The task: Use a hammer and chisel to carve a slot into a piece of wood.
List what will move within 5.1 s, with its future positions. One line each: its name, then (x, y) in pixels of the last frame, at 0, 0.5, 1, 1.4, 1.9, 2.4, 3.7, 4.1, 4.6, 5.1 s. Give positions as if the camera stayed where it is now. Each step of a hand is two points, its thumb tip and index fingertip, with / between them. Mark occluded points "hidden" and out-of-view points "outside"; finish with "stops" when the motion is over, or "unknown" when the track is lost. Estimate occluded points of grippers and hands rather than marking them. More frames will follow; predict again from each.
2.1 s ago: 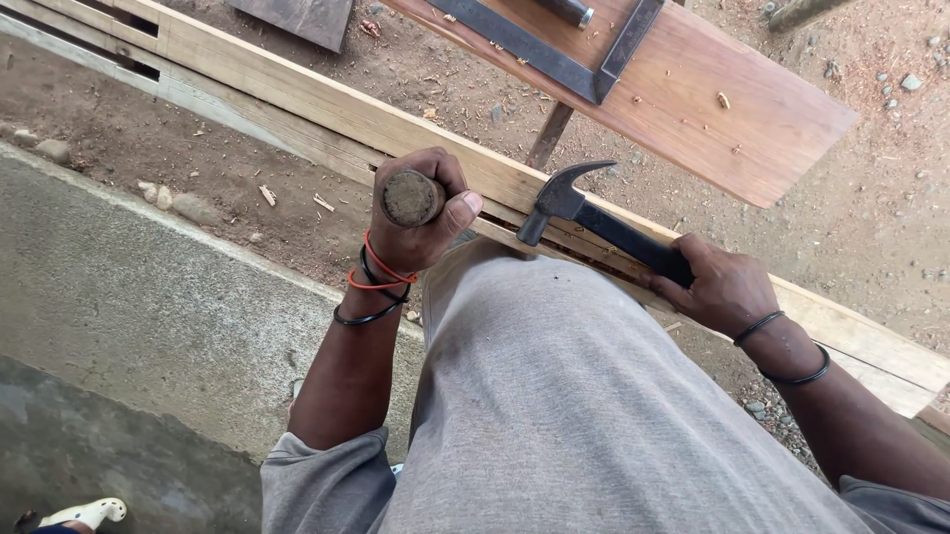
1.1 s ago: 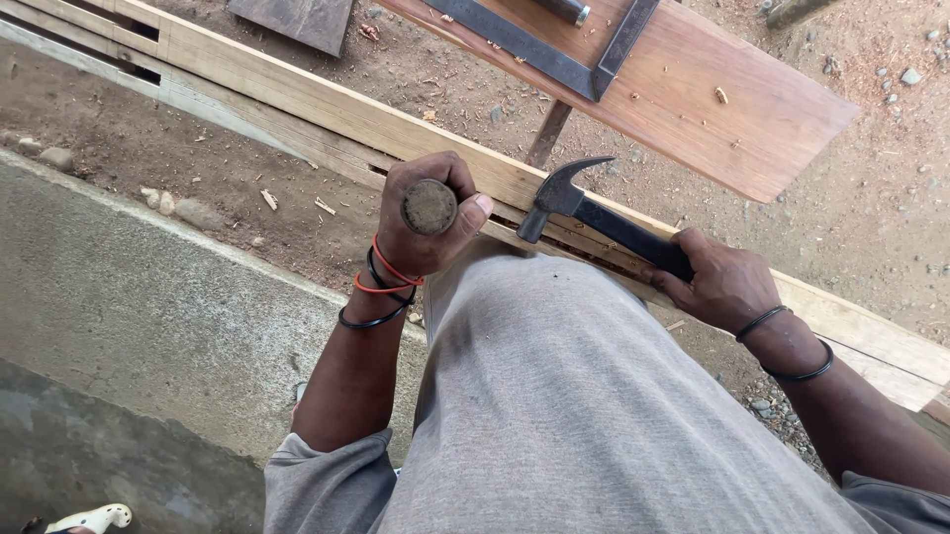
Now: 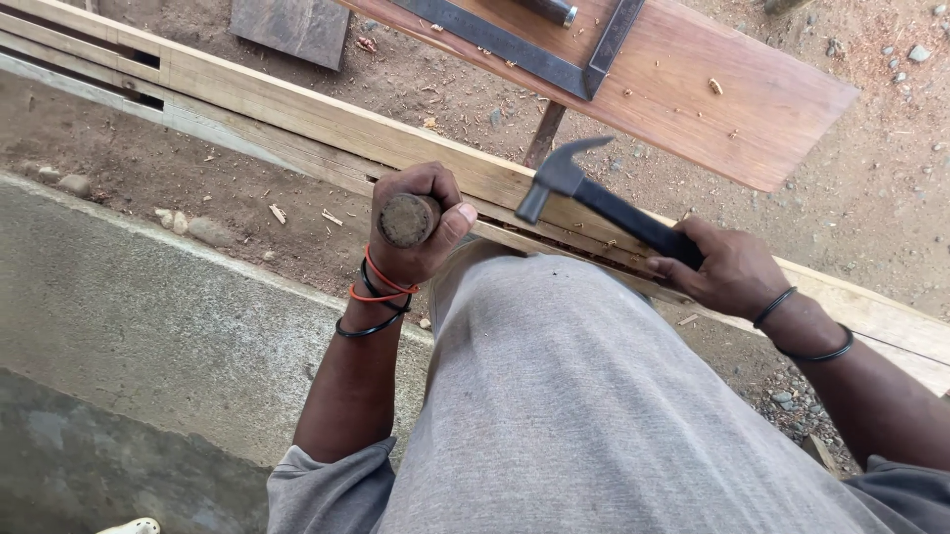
black-handled claw hammer: (601, 200) (511, 229) (488, 273) (477, 269) (492, 240) (493, 233) (489, 260) (489, 268) (492, 297) (503, 229)
wooden-handled chisel: (410, 218) (411, 221) (412, 224) (400, 214) (401, 202) hidden (413, 221) (410, 227) (421, 242) hidden
left hand: (469, 210)/(446, 218) (467, 212)/(454, 211) (472, 216)/(453, 230) (465, 211)/(446, 224) (460, 206)/(441, 214) (452, 218)/(439, 219) (473, 217)/(450, 227) (471, 221)/(450, 232) (486, 228)/(464, 242) (450, 226)/(448, 208)
right hand: (653, 268)/(677, 241) (637, 290)/(662, 223) (613, 321)/(637, 260) (632, 329)/(653, 259) (626, 312)/(644, 237) (627, 308)/(642, 237) (621, 316)/(639, 252) (624, 319)/(643, 260) (625, 332)/(645, 270) (628, 307)/(649, 247)

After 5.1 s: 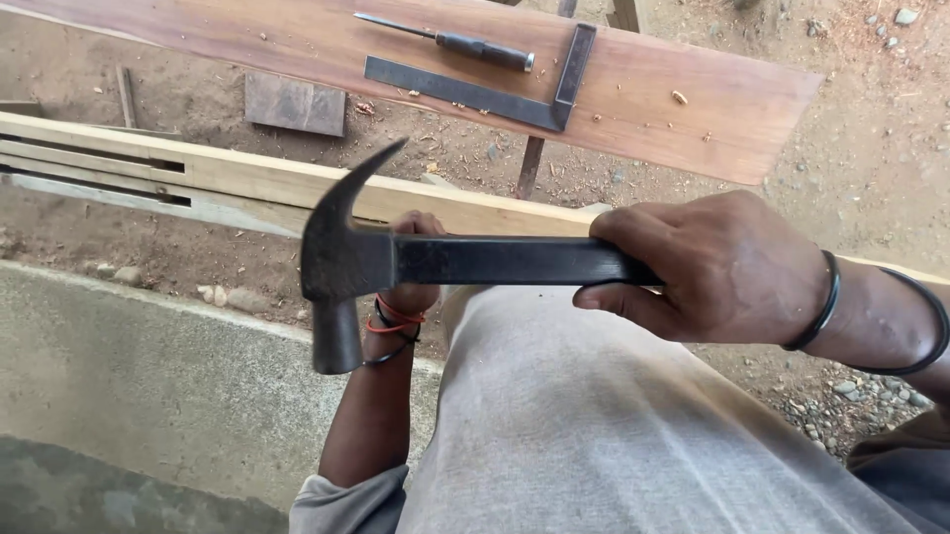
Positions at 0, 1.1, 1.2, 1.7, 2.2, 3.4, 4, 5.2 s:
black-handled claw hammer: (463, 260) (469, 279) (460, 289) (493, 235) (561, 235) (557, 221) (562, 216) (560, 197)
wooden-handled chisel: hidden (406, 258) (401, 262) (373, 258) (341, 253) (329, 228) (316, 240) (348, 265)
left hand: (434, 258)/(432, 241) (452, 249)/(434, 265) (450, 251)/(434, 264) (392, 235)/(397, 243) (397, 239)/(385, 252) (383, 226)/(364, 244) (374, 228)/(359, 238) (391, 246)/(374, 260)
right hand: (591, 315)/(604, 253) (577, 320)/(592, 268) (583, 323)/(597, 270) (597, 294)/(607, 250) (635, 270)/(647, 249) (623, 267)/(640, 237) (630, 261)/(645, 231) (636, 252)/(653, 224)

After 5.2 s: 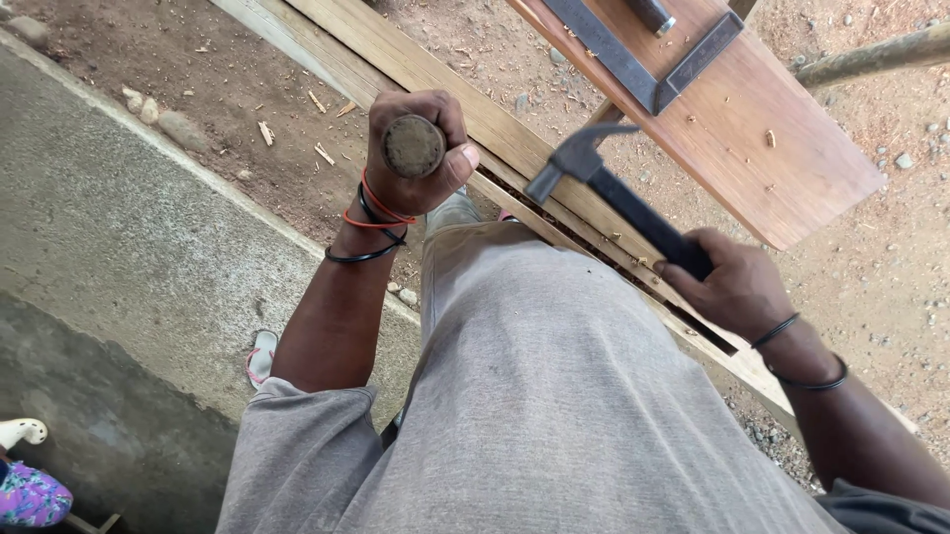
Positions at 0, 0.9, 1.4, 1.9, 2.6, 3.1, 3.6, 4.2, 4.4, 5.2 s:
black-handled claw hammer: (612, 191) (503, 194) (496, 190) (498, 188) (503, 178) (502, 179) (504, 189) (514, 195) (604, 184) (588, 242)
wooden-handled chisel: (414, 147) hidden hidden hidden hidden hidden hidden hidden (429, 87) (428, 149)
left hand: (474, 150)/(443, 157) (469, 168)/(457, 154) (481, 158)/(453, 160) (460, 160)/(450, 163) (443, 142)/(449, 157) (456, 150)/(447, 162) (453, 166)/(445, 166) (458, 137)/(455, 143) (458, 101)/(451, 104) (485, 168)/(461, 168)
right hand: (659, 274)/(681, 256) (625, 291)/(631, 197) (610, 297)/(595, 204) (609, 286)/(584, 199) (615, 293)/(597, 205) (607, 300)/(585, 206) (599, 292)/(578, 201) (601, 296)/(598, 206) (643, 293)/(673, 223) (632, 303)/(651, 277)

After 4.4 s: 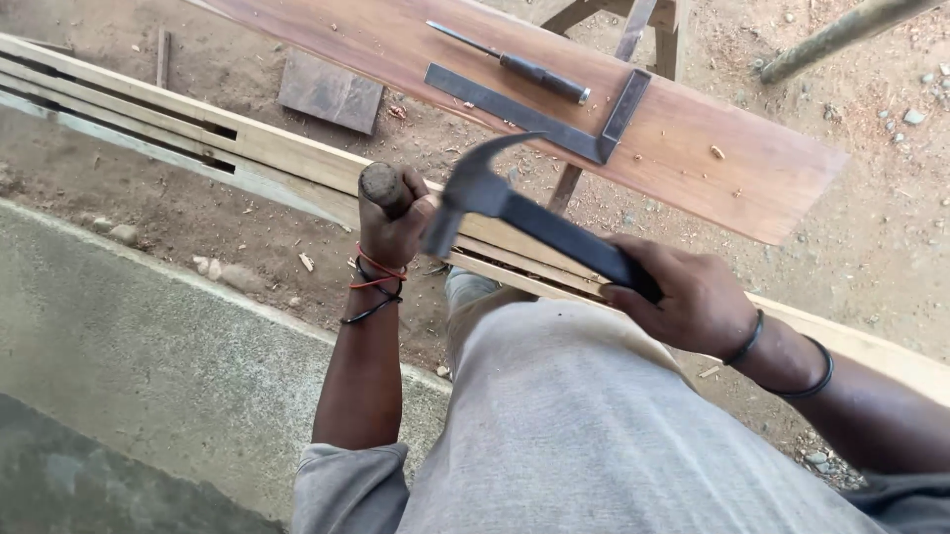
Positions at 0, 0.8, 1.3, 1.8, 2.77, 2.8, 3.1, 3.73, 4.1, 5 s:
black-handled claw hammer: (539, 223) (572, 270) (570, 270) (568, 269) (567, 266) (567, 267) (567, 267) (574, 214) (459, 253) (421, 265)
wooden-handled chisel: (386, 188) (385, 239) (390, 238) (391, 239) (385, 243) (385, 243) (379, 241) (370, 238) hidden hidden
left hand: (413, 191)/(408, 195) (434, 240)/(416, 245) (434, 238)/(419, 243) (435, 238)/(419, 241) (430, 239)/(414, 243) (430, 239)/(415, 243) (426, 238)/(410, 244) (423, 236)/(408, 241) (423, 230)/(418, 232) (412, 241)/(408, 235)
right hand: (606, 304)/(606, 237) (628, 314)/(641, 285) (628, 312)/(642, 286) (625, 309)/(643, 283) (624, 307)/(642, 280) (624, 307)/(642, 280) (623, 307)/(643, 280) (633, 283)/(645, 249) (575, 303)/(583, 242) (552, 316)/(559, 259)

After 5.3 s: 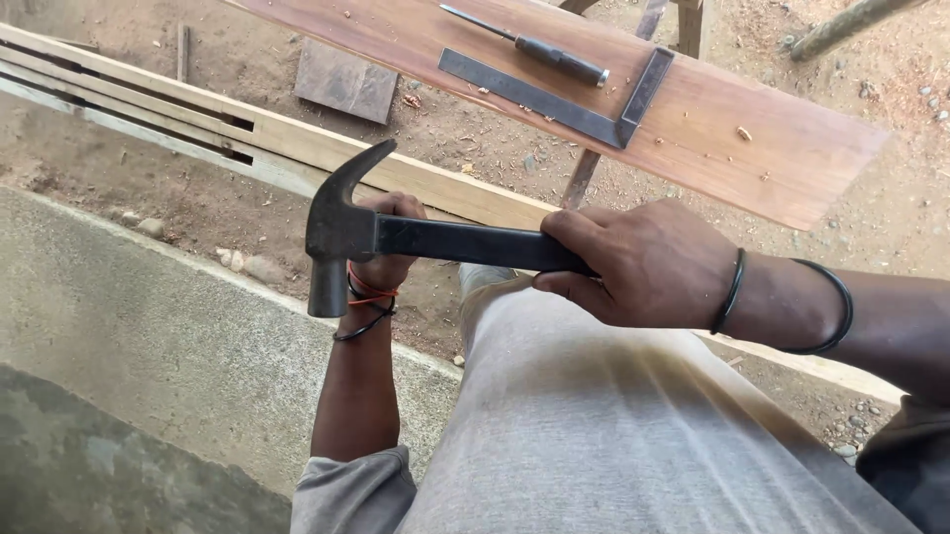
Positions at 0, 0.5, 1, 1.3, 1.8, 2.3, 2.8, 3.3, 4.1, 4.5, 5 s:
black-handled claw hammer: (432, 239) (434, 248) (425, 252) (404, 258) (431, 243) (437, 252) (580, 220) (594, 207) (588, 189) (523, 176) (429, 258)
wooden-handled chisel: hidden hidden hidden hidden hidden hidden (379, 213) (399, 247) (383, 242) (352, 237) (377, 233)
left hand: (423, 228)/(413, 235) (426, 230)/(415, 237) (423, 233)/(414, 236) (393, 227)/(409, 234) (404, 212)/(410, 233) (409, 227)/(411, 235) (435, 219)/(423, 222) (459, 242)/(441, 246) (444, 237)/(428, 243) (418, 228)/(407, 235) (434, 226)/(422, 242)
right hand: (545, 293)/(556, 246) (544, 296)/(551, 250) (540, 308)/(548, 249) (541, 309)/(548, 252) (546, 306)/(554, 255) (544, 301)/(545, 251) (632, 297)/(646, 262) (634, 281)/(649, 251) (637, 266)/(654, 235) (611, 256)/(623, 208) (554, 314)/(550, 243)

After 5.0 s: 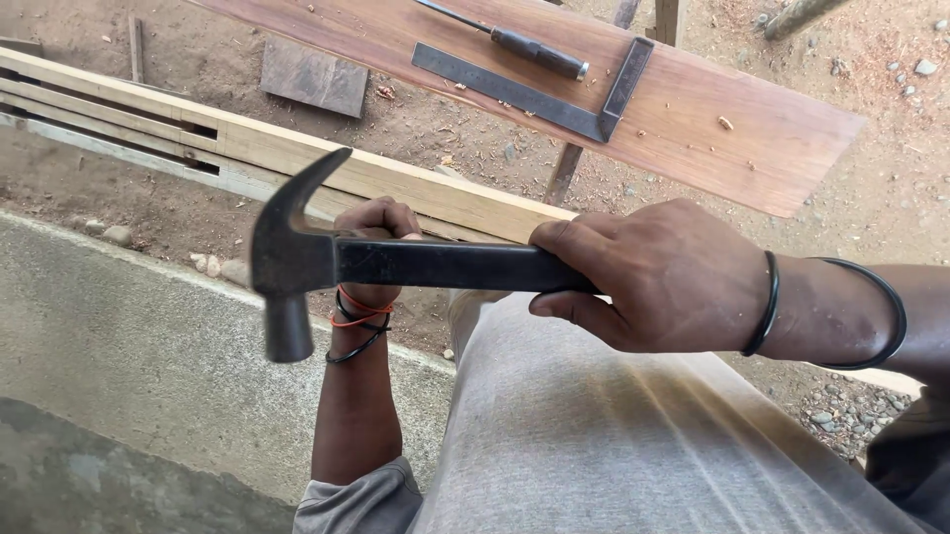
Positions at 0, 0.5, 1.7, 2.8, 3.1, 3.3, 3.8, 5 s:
black-handled claw hammer: (410, 264) (424, 257) (353, 325) (613, 138) (577, 152) (535, 161) (419, 244) (521, 181)
wooden-handled chisel: (356, 236) hidden (382, 259) (356, 234) (357, 238) (353, 242) hidden (371, 252)
left hand: (415, 226)/(404, 242) (424, 237)/(410, 246) (440, 250)/(425, 256) (422, 223)/(407, 232) (419, 227)/(405, 234) (409, 228)/(400, 235) (406, 226)/(399, 231) (434, 237)/(420, 239)
right hand: (543, 316)/(535, 242) (551, 313)/(548, 243) (556, 349)/(562, 264) (667, 242)/(688, 204) (642, 251)/(660, 208) (622, 261)/(638, 209) (516, 304)/(517, 238) (619, 268)/(626, 208)

